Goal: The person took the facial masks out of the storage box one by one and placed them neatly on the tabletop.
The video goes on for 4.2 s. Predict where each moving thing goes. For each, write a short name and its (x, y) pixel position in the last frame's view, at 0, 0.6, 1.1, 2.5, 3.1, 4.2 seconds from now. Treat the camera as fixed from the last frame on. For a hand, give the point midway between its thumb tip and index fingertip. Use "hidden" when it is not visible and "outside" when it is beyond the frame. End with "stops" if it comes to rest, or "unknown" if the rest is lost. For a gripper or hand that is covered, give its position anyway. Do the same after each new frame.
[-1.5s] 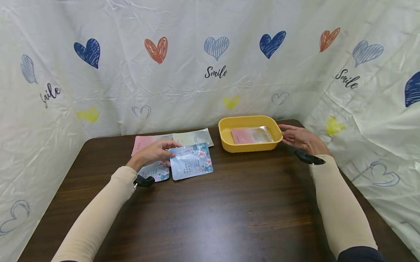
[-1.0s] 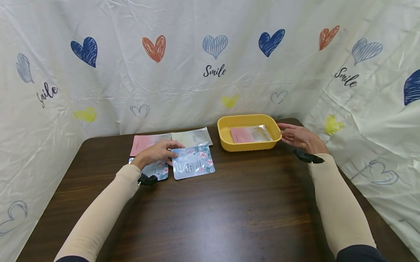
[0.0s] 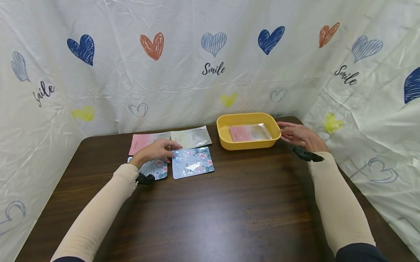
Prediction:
yellow plastic storage box: (249, 132) (249, 132) (249, 133) (252, 138) stops
left hand: (183, 152) (179, 150) (177, 143) (199, 134) (217, 128) (242, 126)
right hand: (285, 126) (284, 127) (285, 127) (288, 133) stops

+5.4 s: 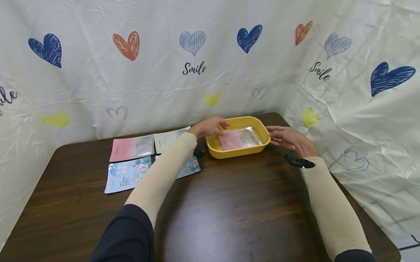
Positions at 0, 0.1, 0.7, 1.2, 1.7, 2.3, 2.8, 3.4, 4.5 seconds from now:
pink and silver facial mask packet: (240, 138) (240, 138) (240, 138) (241, 139) (242, 138) (242, 136) (242, 135) (239, 134) (210, 123)
left hand: (232, 130) (232, 130) (232, 132) (234, 132) (234, 132) (238, 131) (238, 130) (236, 126) (205, 115)

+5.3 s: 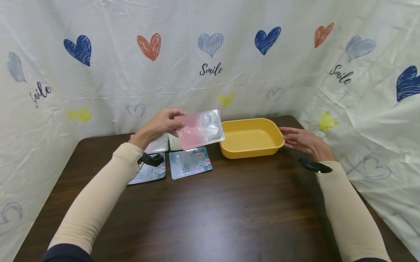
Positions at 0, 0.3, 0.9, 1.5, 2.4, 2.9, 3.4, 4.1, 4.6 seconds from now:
pink and silver facial mask packet: (200, 130) (187, 135) (165, 152) (147, 172) (136, 195) (135, 201) stops
left hand: (192, 122) (179, 127) (156, 143) (136, 163) (128, 185) (128, 189) (124, 188) (123, 184) (126, 172)

